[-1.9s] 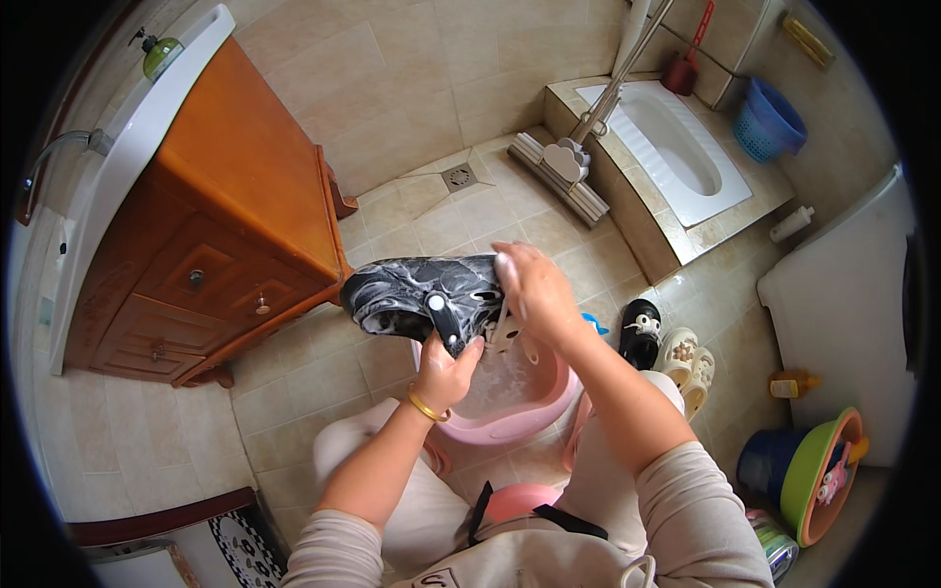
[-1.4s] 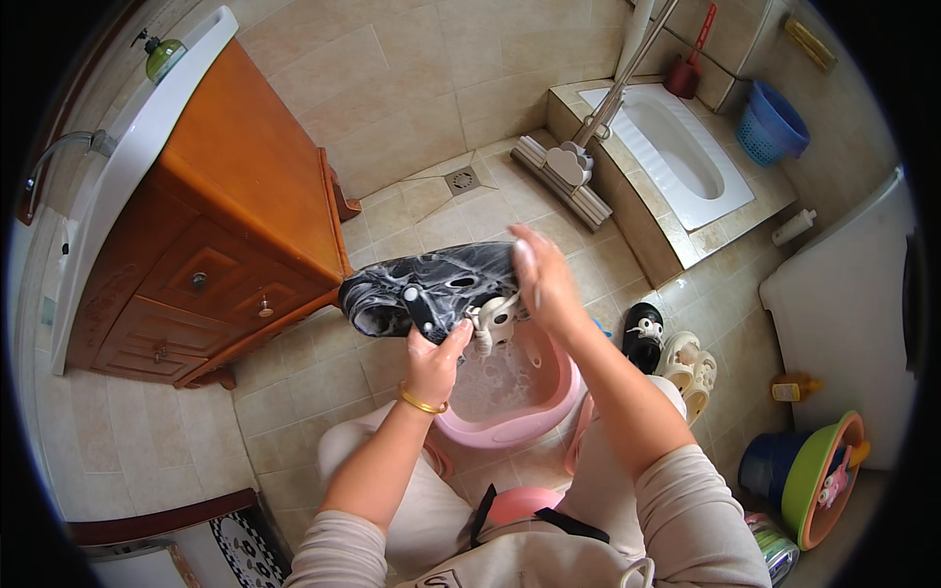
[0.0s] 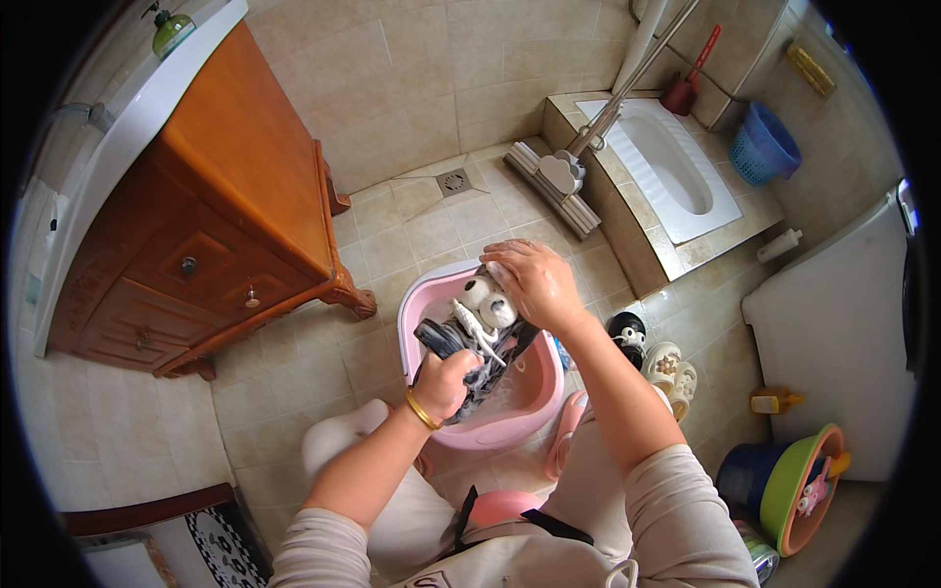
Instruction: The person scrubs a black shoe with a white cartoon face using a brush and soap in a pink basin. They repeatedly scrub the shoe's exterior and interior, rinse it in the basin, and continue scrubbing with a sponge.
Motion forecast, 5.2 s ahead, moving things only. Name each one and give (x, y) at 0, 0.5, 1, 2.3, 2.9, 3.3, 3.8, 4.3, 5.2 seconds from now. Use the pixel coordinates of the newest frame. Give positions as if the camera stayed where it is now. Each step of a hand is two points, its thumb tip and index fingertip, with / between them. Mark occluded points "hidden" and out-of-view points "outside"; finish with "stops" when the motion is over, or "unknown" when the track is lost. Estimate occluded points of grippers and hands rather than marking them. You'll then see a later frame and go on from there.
black clog with white cartoon eyes: (478, 326) (467, 320) (443, 262) (446, 257) (479, 261) (476, 252) (455, 263) (440, 267) (452, 297)
left hand: (476, 353)/(481, 325) (444, 328)/(450, 310) (412, 279)/(421, 253) (463, 304)/(462, 295) (464, 330)/(464, 295) (407, 294)/(459, 281) (412, 286)/(446, 279) (414, 289)/(446, 281) (460, 327)/(461, 305)
right hand: (499, 270)/(492, 259) (472, 319)/(472, 269) (454, 338)/(458, 290) (490, 301)/(474, 279) (461, 340)/(445, 312) (464, 346)/(445, 315) (455, 362)/(432, 332) (450, 357)/(437, 303) (474, 342)/(464, 295)

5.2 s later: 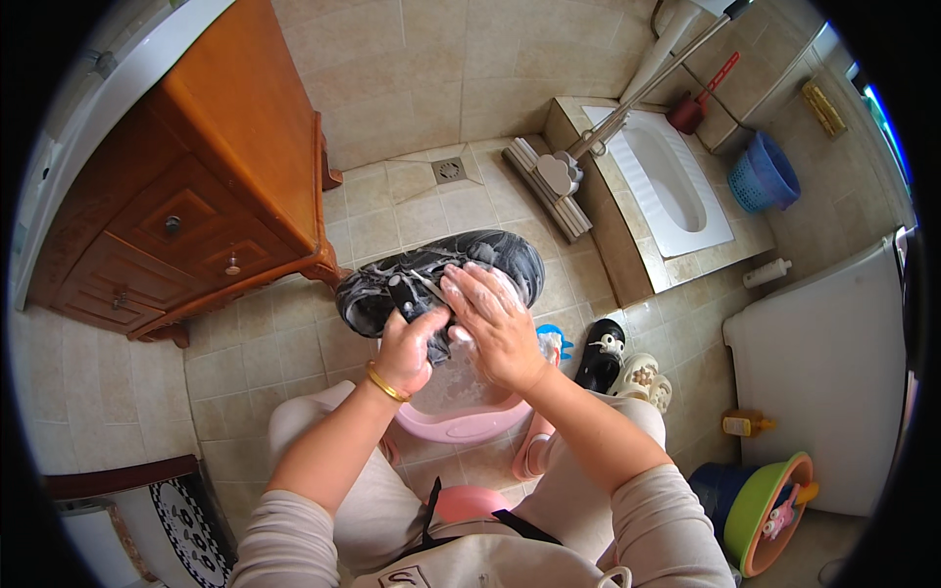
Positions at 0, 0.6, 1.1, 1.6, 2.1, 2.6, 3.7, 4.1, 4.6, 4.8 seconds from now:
black clog with white cartoon eyes: (435, 282) (440, 293) (471, 284) (441, 261) (440, 289) (450, 311) (441, 320) (423, 291) (402, 273) (410, 276)
left hand: (440, 315)/(443, 292) (426, 299)/(440, 286) (419, 294)/(445, 284) (394, 270)/(420, 254) (383, 280)/(413, 271) (411, 289)/(414, 281) (461, 348)/(445, 338) (440, 305)/(433, 287) (423, 288)/(410, 283) (414, 279)/(406, 272)
right hand: (453, 331)/(448, 281) (459, 300)/(455, 261) (532, 256)/(527, 227) (494, 268)/(456, 270) (481, 248)/(447, 259) (497, 273)/(455, 277) (450, 320)/(450, 272) (460, 319)/(460, 278) (465, 341)/(448, 307) (488, 305)/(471, 273)

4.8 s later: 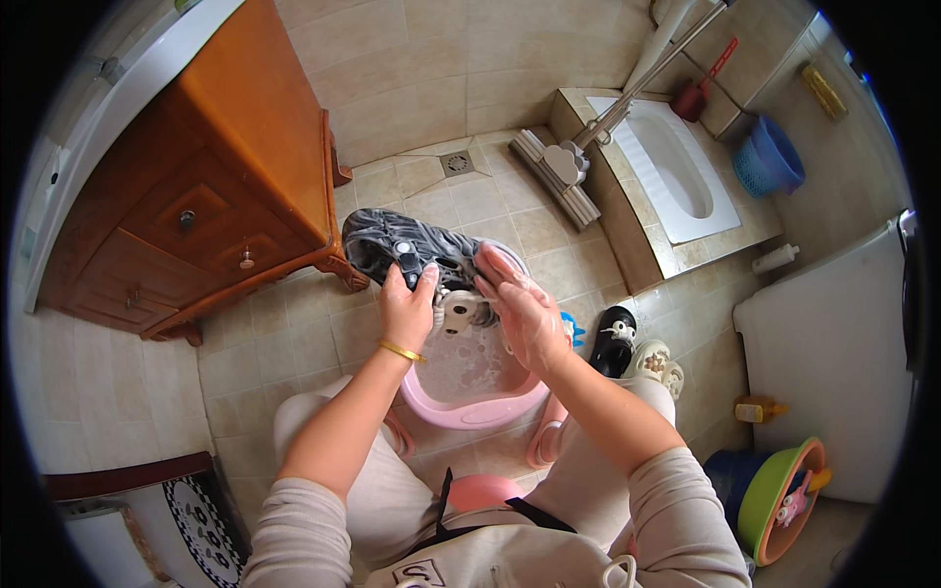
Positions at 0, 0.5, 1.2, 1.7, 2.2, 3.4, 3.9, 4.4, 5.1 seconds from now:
black clog with white cartoon eyes: (426, 262) (451, 280) (430, 263) (439, 260) (434, 265) (394, 246) (397, 246) (395, 262) (391, 273)
white scrub brush with dark bristles: hidden hidden hidden hidden hidden (494, 271) (504, 243) (471, 254) (466, 247)
left hand: (430, 264)/(423, 257) (434, 284)/(441, 279) (407, 273)/(414, 262) (420, 267)/(430, 260) (402, 280)/(415, 270) (387, 269)/(397, 245) (386, 254)/(396, 245) (405, 274)/(408, 267) (421, 281)/(414, 258)
right hand: (504, 287)/(486, 256) (523, 262)/(524, 241) (475, 346)/(468, 323) (498, 325)/(501, 317) (478, 344)/(478, 338) (507, 293)/(498, 280) (516, 286)/(516, 258) (491, 294)/(486, 252) (497, 287)/(474, 251)

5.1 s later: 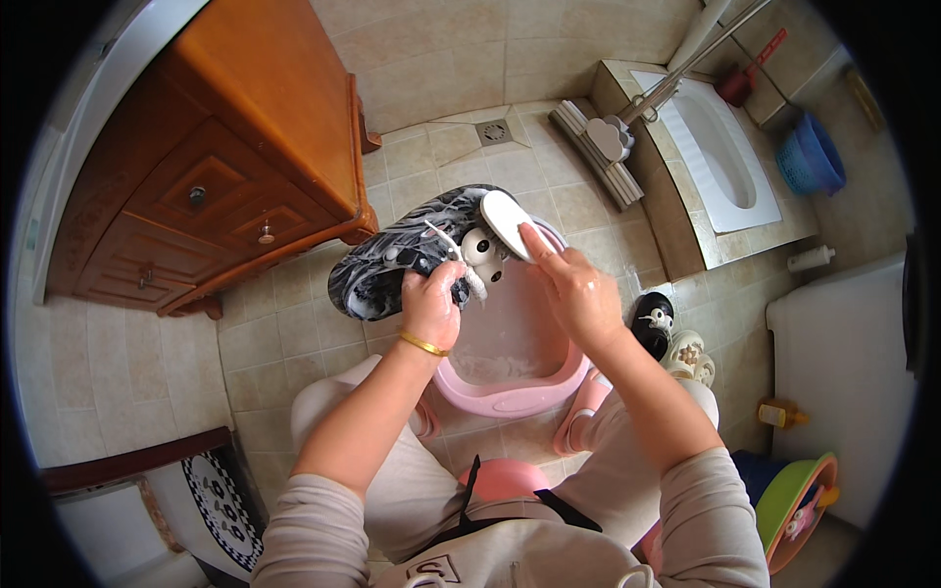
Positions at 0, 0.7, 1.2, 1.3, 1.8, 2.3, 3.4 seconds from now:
black clog with white cartoon eyes: (423, 253) (432, 232) (437, 230) (436, 227) (431, 226) (445, 242) (420, 254)
white scrub brush with dark bristles: (510, 228) (506, 258) (507, 241) (507, 247) (510, 256) (519, 239) (504, 242)
left hand: (457, 263)/(450, 237) (417, 236)/(424, 227) (434, 239)/(433, 231) (424, 237)/(424, 227) (422, 240)/(424, 223) (451, 244)/(455, 231) (467, 260)/(457, 228)
right hand: (541, 274)/(520, 233) (535, 302)/(517, 263) (536, 290)/(522, 246) (537, 297)/(522, 254) (539, 304)/(525, 261) (542, 292)/(530, 249) (544, 300)/(509, 256)

